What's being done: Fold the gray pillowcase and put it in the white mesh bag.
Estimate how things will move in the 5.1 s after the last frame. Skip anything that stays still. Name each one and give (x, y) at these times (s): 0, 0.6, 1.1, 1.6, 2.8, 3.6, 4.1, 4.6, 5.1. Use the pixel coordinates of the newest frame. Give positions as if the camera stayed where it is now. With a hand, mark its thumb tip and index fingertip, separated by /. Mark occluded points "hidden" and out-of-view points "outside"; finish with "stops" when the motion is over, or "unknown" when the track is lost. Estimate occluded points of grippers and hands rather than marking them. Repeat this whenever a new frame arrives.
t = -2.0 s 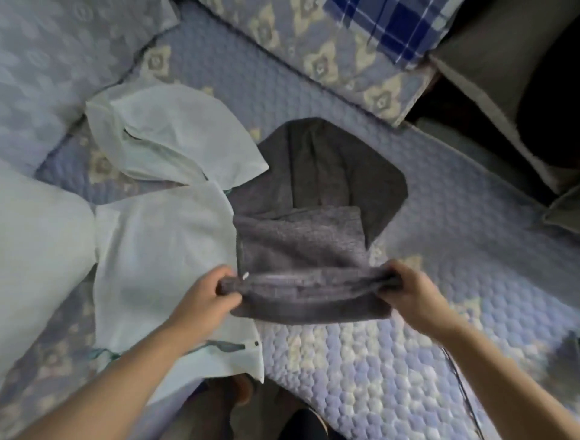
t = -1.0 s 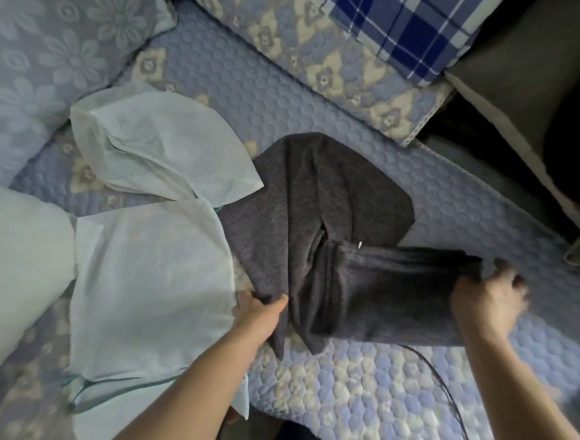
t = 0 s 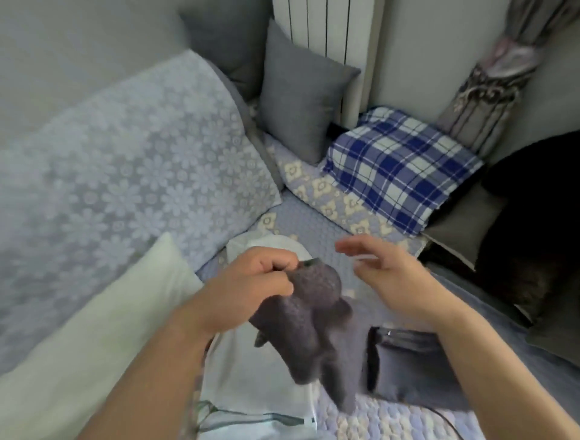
gray pillowcase: (313, 327) (218, 331) (239, 294) (313, 258) (290, 363) (299, 344) (288, 337) stops
left hand: (294, 292)/(269, 288) (62, 269)/(74, 276) (72, 277)/(59, 279) (148, 185)/(159, 184) (222, 424)/(223, 427) (262, 313)/(260, 298) (315, 317)/(312, 312) (310, 319)/(313, 317) (307, 318)/(309, 319)
right hand: (353, 261)/(335, 247) (247, 303)/(275, 288) (346, 209)/(331, 221) (414, 152)/(393, 162) (357, 406)/(357, 415) (332, 306)/(329, 303) (327, 326)/(323, 315) (317, 315)/(316, 314) (314, 320)/(313, 320)

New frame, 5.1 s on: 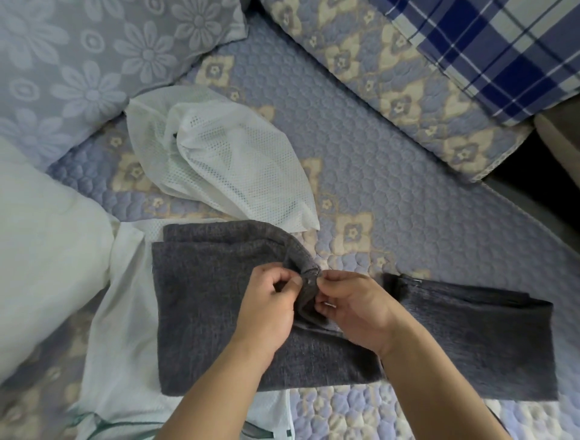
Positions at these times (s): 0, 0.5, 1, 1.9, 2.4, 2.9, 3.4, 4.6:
gray pillowcase: (254, 307) (248, 307) (234, 299) (237, 298) (260, 302) (255, 301) (261, 301) hidden
left hand: (299, 275)/(303, 279) (302, 274)/(300, 270) (258, 296)/(260, 301) (263, 305)/(264, 312) (220, 281)/(228, 257) (195, 269)/(180, 239) (159, 256)/(161, 258) outside
right hand: (313, 282)/(312, 283) (307, 263)/(292, 265) (275, 285)/(273, 278) (296, 264)/(303, 269) (372, 234)/(369, 244) (300, 267)/(287, 243) (335, 227)/(336, 220) outside

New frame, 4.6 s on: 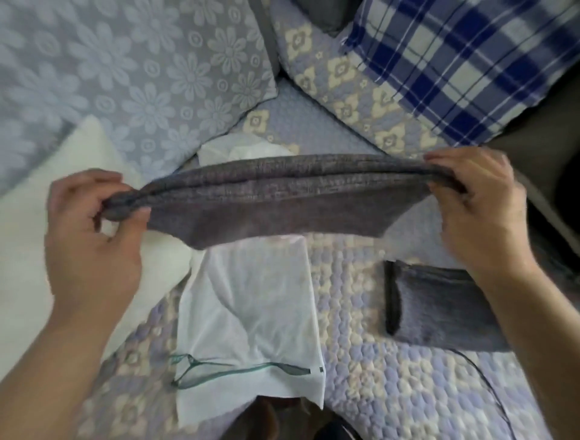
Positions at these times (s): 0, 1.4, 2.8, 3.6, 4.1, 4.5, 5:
gray pillowcase: (444, 307) (444, 307) (444, 307) (444, 307) (444, 307) (444, 307) (393, 300)
gray pillowcase: (285, 198) (313, 305) (322, 300) (352, 304) (360, 302) (499, 305) (464, 307)
left hand: (144, 209)/(144, 192) (252, 373)/(251, 368) (293, 306)/(280, 272) (338, 318)/(323, 293) (353, 317)/(348, 315) (437, 287)/(416, 265) (377, 347)/(367, 339)
right hand: (442, 183)/(433, 168) (361, 364)/(348, 337) (312, 277)/(314, 277) (385, 288)/(387, 289) (372, 287)/(371, 281) (499, 325)/(493, 320) (458, 317)/(447, 324)

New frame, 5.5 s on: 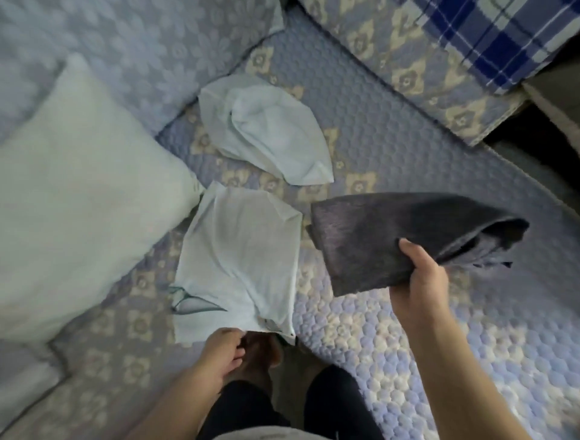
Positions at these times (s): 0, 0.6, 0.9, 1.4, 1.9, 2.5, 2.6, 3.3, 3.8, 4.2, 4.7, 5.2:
gray pillowcase: (408, 238) (327, 247) (298, 293) (222, 342) (227, 322) (226, 338) (232, 339) (227, 335) (233, 336) (240, 331) (243, 335) (239, 342)
white mesh bag with green zipper: (237, 263) (237, 261) (239, 257) (244, 246) (248, 243) (238, 249) (238, 250) (249, 243) (237, 252) (244, 255) (246, 267) (243, 269)
left hand: (243, 334)/(245, 336) (196, 316)/(202, 302) (200, 294)/(211, 284) (202, 276)/(202, 285) (191, 276)/(199, 271) (193, 303)/(205, 282) (182, 302)/(191, 280) (179, 322)/(182, 322) (209, 291)/(207, 275) (200, 322)/(200, 312) (200, 332)/(179, 338) (217, 341)/(216, 338)
right hand: (397, 243)/(396, 232) (326, 258)/(334, 256) (297, 301)/(296, 289) (209, 378)/(206, 350) (227, 317)/(239, 293) (225, 330)/(222, 297) (244, 316)/(248, 299) (239, 294)/(243, 276) (232, 299)/(236, 281) (257, 299)/(253, 300) (281, 319)/(292, 306) (252, 317)/(256, 315)

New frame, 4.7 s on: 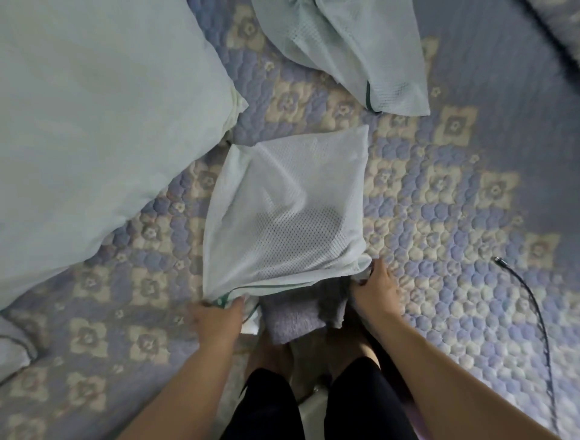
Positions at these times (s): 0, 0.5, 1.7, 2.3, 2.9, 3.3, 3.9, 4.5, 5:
gray pillowcase: (302, 299) (303, 309) hidden (414, 323) hidden hidden hidden hidden hidden
white mesh bag with green zipper: (288, 218) (291, 222) hidden (415, 290) (489, 365) (472, 355) (461, 341) (484, 368) (520, 404)
left hand: (246, 294)/(212, 301) (276, 307)/(274, 303) unknown
right hand: (354, 282)/(364, 268) (326, 279)/(330, 277) unknown

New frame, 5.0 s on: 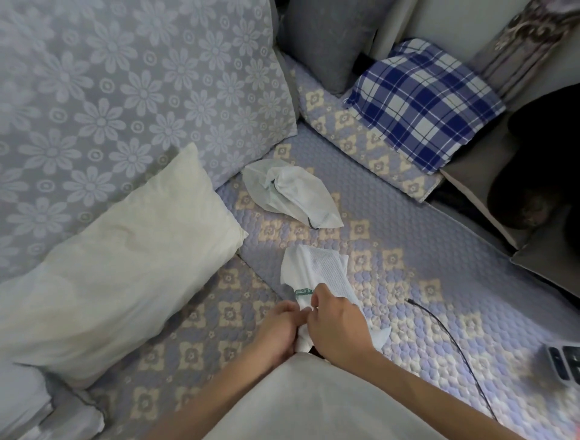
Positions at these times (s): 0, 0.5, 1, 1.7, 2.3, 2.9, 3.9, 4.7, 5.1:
white mesh bag with green zipper: (322, 289) (306, 299) (299, 321) (301, 281) (309, 287) (316, 284) (249, 319) outside hidden
white mesh bag with green zipper: (292, 193) (292, 193) (292, 193) (287, 181) (319, 203) (326, 198) (246, 200) (188, 265) outside
left hand: (313, 319)/(301, 319) (245, 275)/(236, 270) (214, 315)/(238, 292) (265, 272)/(259, 272) (287, 279)/(292, 281) (294, 282)/(298, 272) (325, 232)/(296, 237) (108, 405)/(141, 412) unknown
right hand: (314, 306)/(316, 305) (387, 328)/(384, 325) (386, 309)/(380, 311) (304, 216)/(318, 193) (366, 237)/(363, 235) (355, 202)/(355, 210) (246, 70)/(216, 88) (178, 135)/(171, 147) outside/(8, 403)

